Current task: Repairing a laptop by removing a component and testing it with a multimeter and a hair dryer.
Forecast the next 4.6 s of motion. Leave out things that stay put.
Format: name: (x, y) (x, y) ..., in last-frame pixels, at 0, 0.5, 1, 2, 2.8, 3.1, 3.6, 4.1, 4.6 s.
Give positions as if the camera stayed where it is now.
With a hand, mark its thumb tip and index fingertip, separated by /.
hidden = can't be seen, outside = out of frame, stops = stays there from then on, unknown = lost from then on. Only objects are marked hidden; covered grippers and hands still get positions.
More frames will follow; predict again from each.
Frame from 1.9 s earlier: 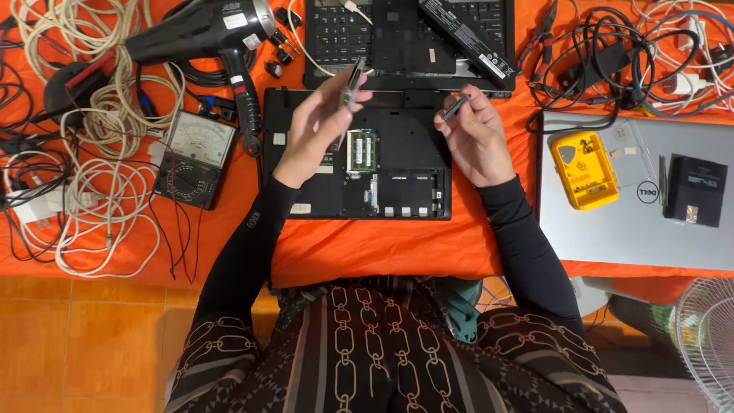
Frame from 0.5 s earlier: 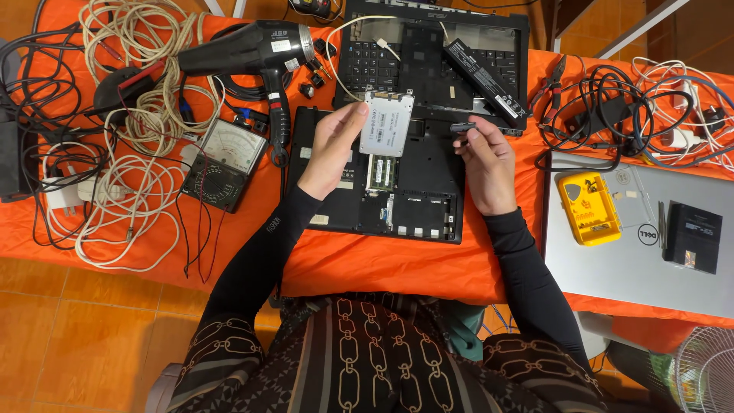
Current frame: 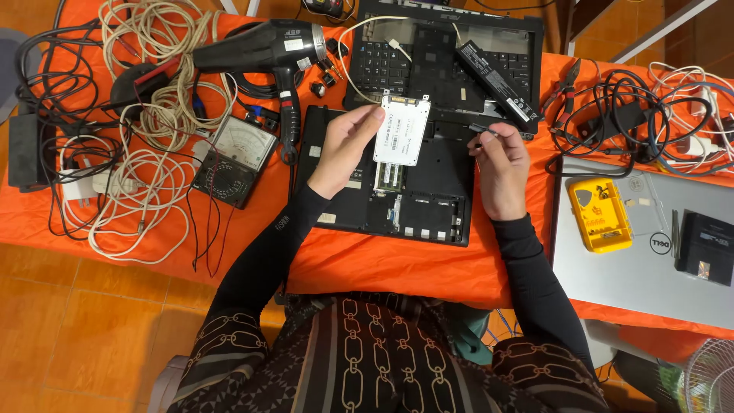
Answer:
silver SSD with white label: (401, 131) (412, 134) (419, 136) (429, 137) (430, 146) (429, 147) (433, 153) (433, 150) (439, 146)
small black drive connector: (481, 130) (482, 131) (445, 154) (439, 150) (441, 148) (438, 151) (444, 151) (446, 143) (448, 141)
left hand: (379, 113)/(392, 108) (391, 121)/(401, 112) (394, 125)/(405, 114) (404, 138)/(413, 119) (407, 152)/(400, 104) (407, 155)/(403, 104) (411, 162)/(417, 125) (352, 90)/(349, 78) (335, 83)/(341, 73)
right hand: (488, 137)/(491, 129) (484, 139)/(488, 129) (452, 161)/(442, 153) (448, 156)/(442, 146) (447, 152)/(446, 144) (442, 156)/(444, 147) (445, 156)/(447, 152) (450, 148)/(453, 143) (454, 144)/(457, 139)

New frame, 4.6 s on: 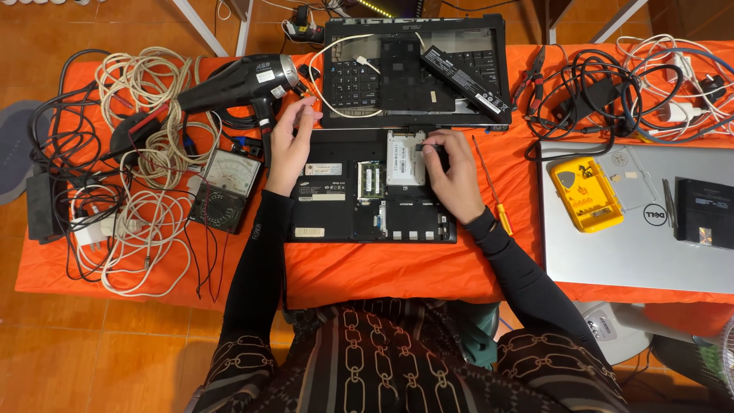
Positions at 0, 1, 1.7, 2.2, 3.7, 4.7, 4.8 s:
small black drive connector: (421, 147) (403, 159) (399, 159) (399, 161) (195, 108) (210, 91) (226, 87)
black hair dryer: (248, 83) (248, 83) (248, 83) (248, 83) (254, 83) (330, 29) (352, 36)
left hand: (307, 109)/(313, 99) (395, 174)/(398, 149) (395, 167)/(398, 156) (395, 169)/(395, 162) (199, 114)/(183, 104) (211, 99)/(192, 82) (223, 96)/(208, 75)
right hand: (426, 148)/(430, 144) (418, 160)/(408, 152) (410, 170)/(410, 160) (406, 176)/(412, 169) (247, 123)/(278, 118) (331, 103)/(340, 81) (352, 115)/(357, 92)

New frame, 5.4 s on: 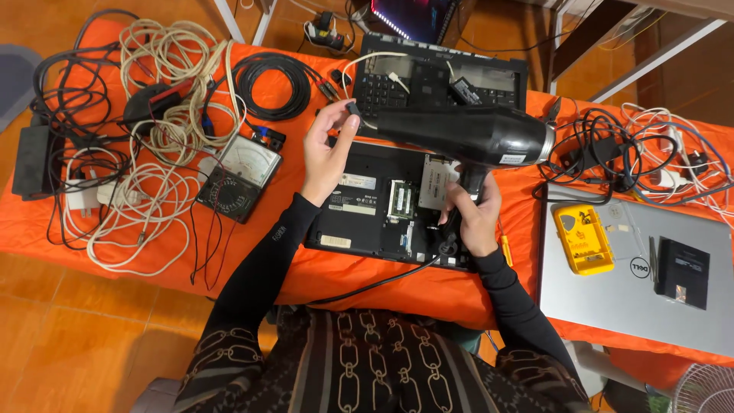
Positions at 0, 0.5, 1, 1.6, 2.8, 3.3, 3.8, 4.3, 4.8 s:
small black drive connector: (353, 110) (361, 114) (364, 115) (365, 115) (365, 110) stops
left hand: (354, 120)/(351, 103) (361, 124)/(359, 106) (366, 126)/(364, 108) (367, 126)/(365, 116) (367, 121)/(365, 112) (372, 119)/(370, 110) (372, 119)/(372, 107) (370, 120)/(371, 103) (370, 119)/(369, 100)

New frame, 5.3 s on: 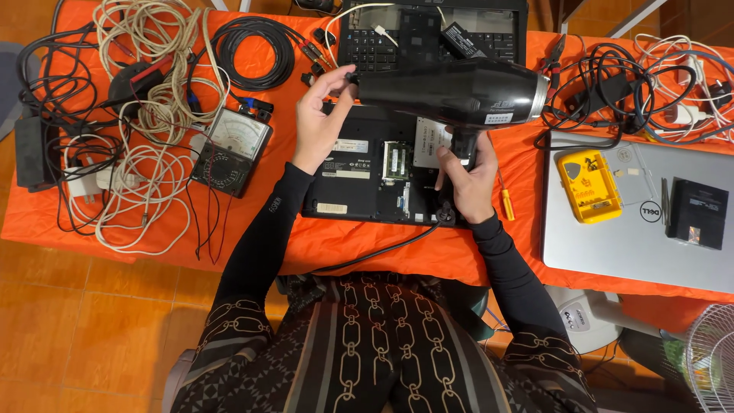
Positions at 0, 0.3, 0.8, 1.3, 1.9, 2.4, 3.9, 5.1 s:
silver SSD with white label: (431, 142) (431, 142) (431, 142) (431, 142) (431, 142) (436, 130) (342, 70) (361, 70)
small black drive connector: (352, 78) (346, 79) (338, 72) (381, 89) hidden hidden hidden hidden
black hair dryer: (462, 93) (467, 92) (475, 87) (559, 76) (570, 71) (560, 69) (495, 87) (494, 88)
left hand: (353, 91)/(353, 68) (345, 87)/(338, 56) (336, 80)/(333, 58) (379, 88)/(377, 80) (433, 137)/(401, 98) (446, 147)/(422, 102) (309, 64)/(341, 40) (377, 96)/(346, 42)
right hand: (442, 151)/(449, 130) (445, 150)/(451, 130) (451, 145)/(456, 127) (512, 127)/(518, 110) (517, 123)/(525, 103) (509, 124)/(517, 107) (467, 144)/(471, 124) (468, 146)/(470, 127)

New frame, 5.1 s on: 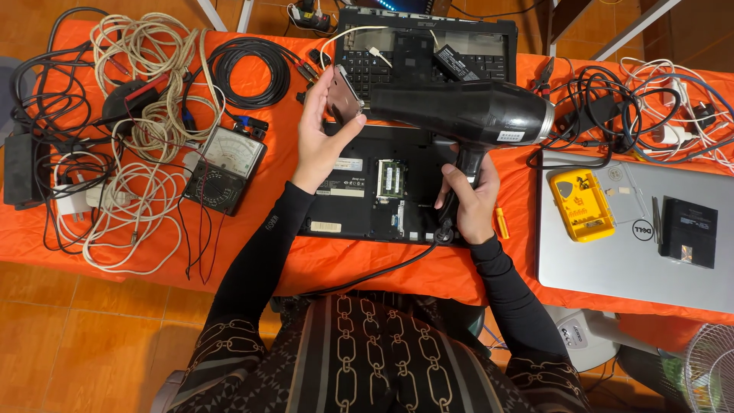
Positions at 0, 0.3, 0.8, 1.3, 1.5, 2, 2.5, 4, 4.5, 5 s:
silver SSD with white label: (345, 95) (345, 98) (343, 91) (349, 97) (348, 98) (352, 103) (351, 102) (321, 92) (319, 89) (328, 93)
left hand: (361, 120)/(330, 69) (360, 120)/(334, 72) (358, 116)/(330, 67) (362, 123)/(339, 74) (359, 122)/(340, 73) (353, 122)/(350, 81) (360, 129)/(342, 74) (318, 92)/(303, 73) (298, 87)/(320, 73) (299, 88)/(326, 67)

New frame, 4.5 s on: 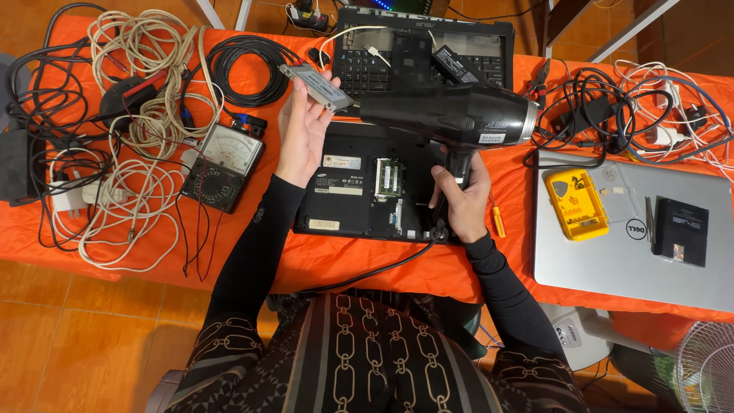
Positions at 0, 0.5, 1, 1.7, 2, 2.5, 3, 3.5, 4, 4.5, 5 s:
silver SSD with white label: (315, 86) (324, 90) (324, 92) (323, 95) (322, 93) (329, 96) (332, 97) (332, 97) (343, 108) stops
left hand: (295, 84)/(317, 71) (295, 84)/(323, 65) (293, 84)/(327, 66) (295, 84)/(329, 68) (293, 84)/(327, 66) (308, 89)/(325, 69) (319, 93)/(316, 66) (336, 103)/(321, 70) (349, 110)/(328, 76) (313, 87)/(344, 78) (316, 93)/(334, 84)

